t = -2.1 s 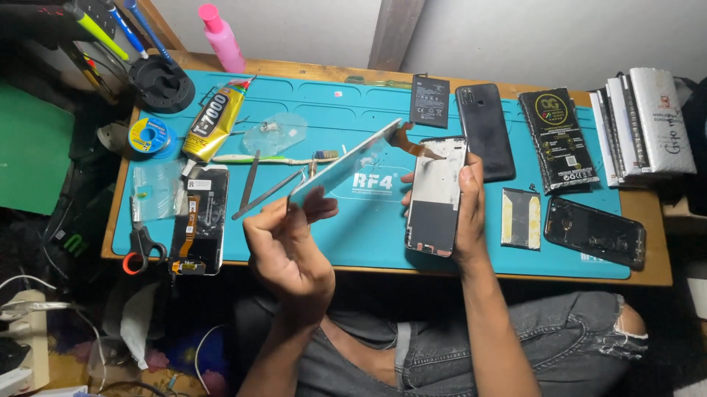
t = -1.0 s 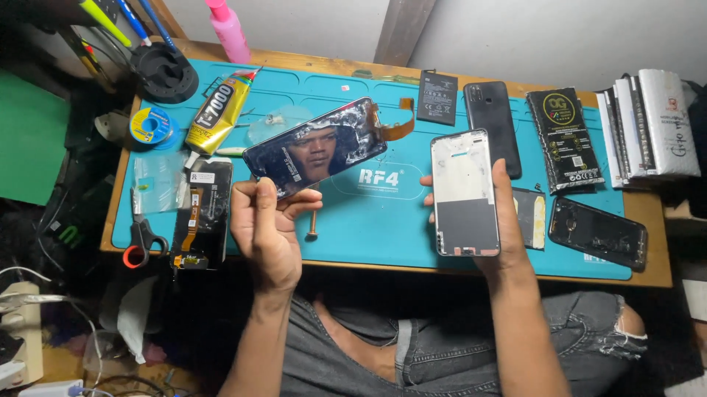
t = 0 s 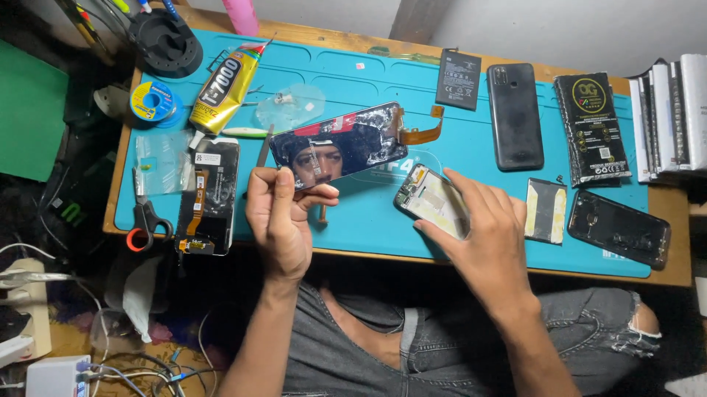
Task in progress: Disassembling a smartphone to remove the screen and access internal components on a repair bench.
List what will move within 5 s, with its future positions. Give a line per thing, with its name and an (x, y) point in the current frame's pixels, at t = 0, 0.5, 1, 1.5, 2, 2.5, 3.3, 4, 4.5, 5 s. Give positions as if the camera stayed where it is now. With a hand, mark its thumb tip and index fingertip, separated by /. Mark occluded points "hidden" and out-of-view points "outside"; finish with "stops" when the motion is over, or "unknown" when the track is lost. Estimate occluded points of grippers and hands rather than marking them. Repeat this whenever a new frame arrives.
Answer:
cracked phone screen with orange flex cable: (337, 146) (402, 172) (449, 215) (480, 223) (494, 222) (509, 206) (495, 219) (494, 215) stops
phone body with silver midframe: (440, 207) (534, 176) stops
left hand: (285, 175)/(291, 184) (332, 191)/(335, 200) (412, 173)/(414, 177) (450, 178)/(447, 163) (463, 183)/(460, 163) (455, 197)/(458, 199) (446, 213)/(447, 221) (444, 206)/(443, 217) stops
right hand: (420, 226)/(445, 174) (550, 255)/(442, 163) (467, 220)/(431, 173) (502, 195)/(446, 185) (515, 199)/(455, 198) (490, 237)/(496, 194) (481, 244)/(482, 213) (480, 241)/(480, 211) stops

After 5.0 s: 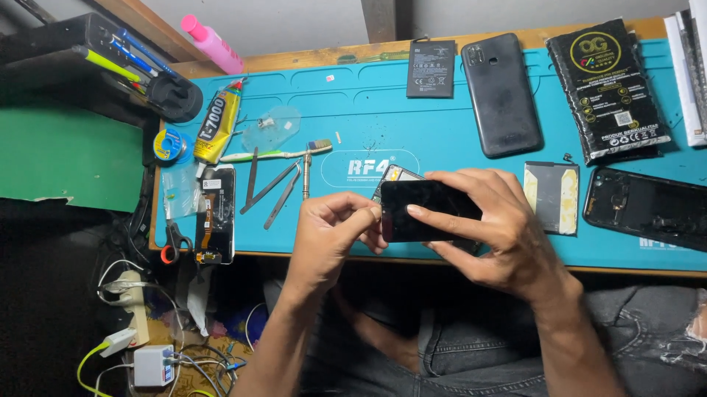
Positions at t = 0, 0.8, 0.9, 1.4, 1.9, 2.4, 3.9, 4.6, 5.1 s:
cracked phone screen with orange flex cable: (435, 212) (432, 212) (431, 211) (433, 210) (437, 205) (435, 206) (565, 165) (461, 186) (496, 185)
left hand: (381, 209)/(384, 220) (377, 204)/(380, 216) (377, 205)/(381, 216) (379, 202)/(383, 213) (382, 204)/(386, 213) (380, 205)/(383, 214) (351, 198)/(352, 200) (337, 200)/(340, 202) (343, 211)/(340, 220)
right hand: (428, 239)/(411, 211) (424, 239)/(408, 212) (423, 237)/(409, 212) (425, 235)/(411, 212) (425, 231)/(413, 205) (425, 232)/(413, 207) (596, 173)/(539, 137) (453, 201)/(457, 172) (486, 198)/(503, 162)

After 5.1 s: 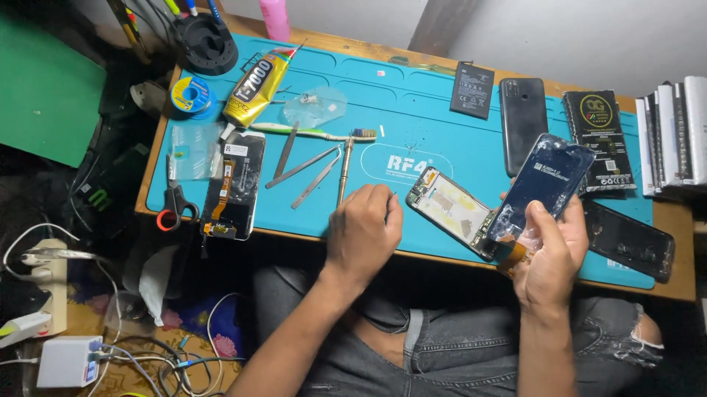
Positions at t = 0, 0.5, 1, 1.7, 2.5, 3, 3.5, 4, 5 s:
cracked phone screen with orange flex cable: (541, 196) (547, 207) (551, 208) (541, 209) (390, 231) (236, 207) (226, 177) (233, 186) (234, 180)
left hand: (390, 199)/(385, 208) (391, 200)/(386, 205) (388, 203)/(388, 199) (407, 201)/(400, 205) (391, 251)/(376, 240) (231, 212)/(223, 191) (217, 185)/(211, 162) (363, 190)/(372, 184) (251, 198)/(231, 177)
right hand: (534, 205)/(548, 178) (541, 217)/(557, 187) (549, 218)/(562, 188) (551, 219)/(553, 199) (403, 272)/(408, 268) (384, 271)/(373, 244) (478, 228)/(472, 213) (391, 198)/(396, 190) (403, 199)/(400, 196)

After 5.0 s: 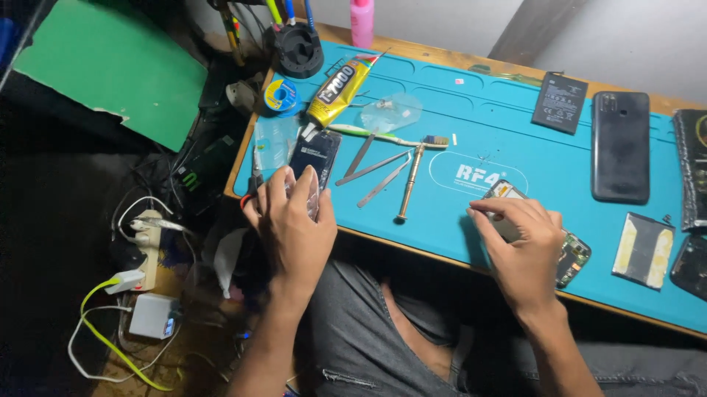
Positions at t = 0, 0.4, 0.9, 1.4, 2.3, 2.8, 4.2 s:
phone body with silver midframe: (536, 234) (536, 234) (536, 234) (536, 234) (536, 234) (530, 233) (550, 223)
left hand: (324, 193)/(310, 172) (440, 226)/(442, 215) (510, 216)/(507, 202) (506, 206)/(503, 196) (503, 207)/(502, 198) (494, 212)/(492, 203) (506, 250)/(503, 250)
right hand: (473, 210)/(470, 207) (517, 216)/(515, 214) outside outside outside (537, 277)/(585, 231) (659, 219)/(613, 163)

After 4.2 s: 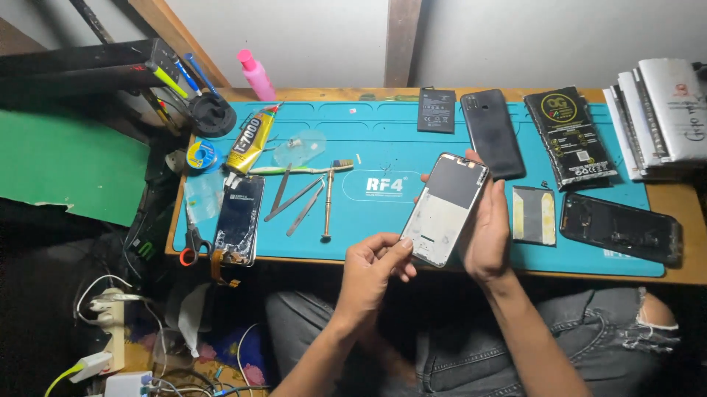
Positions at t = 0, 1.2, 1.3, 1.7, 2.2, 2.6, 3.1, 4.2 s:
phone body with silver midframe: (445, 210) (430, 222) (429, 224) (445, 198) (426, 209) (429, 211) (438, 217) (447, 210)
slim metal tweezers: (305, 210) (305, 210) (305, 210) (305, 210) (305, 210) (300, 202) (363, 209) (365, 232)
left hand: (410, 242)/(412, 242) (389, 194)/(386, 190) (383, 191)/(385, 196) (358, 194)/(358, 216) (311, 196)/(310, 186) (309, 194)/(307, 191) (367, 206)/(364, 199) (368, 227)/(359, 232)
right hand: (498, 185)/(467, 150) (434, 234)/(452, 184) (432, 236)/(452, 188) (452, 217)/(480, 177) (430, 231)/(452, 186) (424, 228)/(444, 183) (425, 233)/(449, 183) (433, 227)/(447, 196)

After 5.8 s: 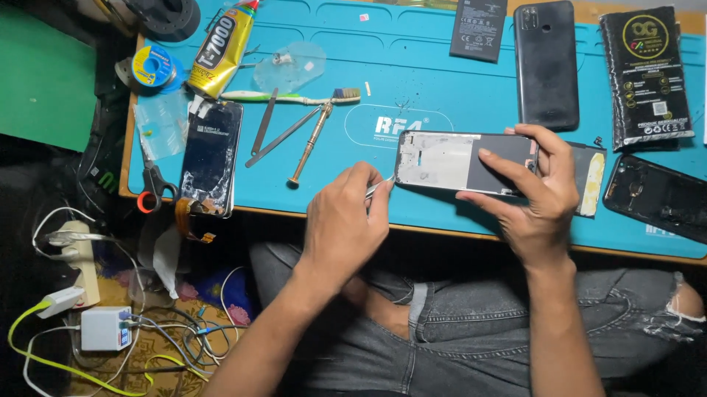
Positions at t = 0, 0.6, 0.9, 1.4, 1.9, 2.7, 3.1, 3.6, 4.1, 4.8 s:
slim metal tweezers: (378, 187) (381, 162) (378, 175) (380, 165) (379, 157) (373, 185) (375, 159) (373, 154) (375, 146) (372, 184)
left hand: (386, 185)/(374, 191) (389, 162)/(378, 162) (388, 174)/(374, 180) (389, 162)/(377, 169) (390, 155)/(376, 158) (383, 184)/(369, 188) (386, 156)/(372, 163) (387, 150)/(373, 156) (387, 143)/(372, 147) (381, 182)/(367, 188)
right hand: (462, 191)/(488, 152) (459, 189)/(484, 151) (460, 190)/(485, 153) (460, 190)/(485, 153) (461, 187)/(477, 150) (460, 185)/(469, 150) stops

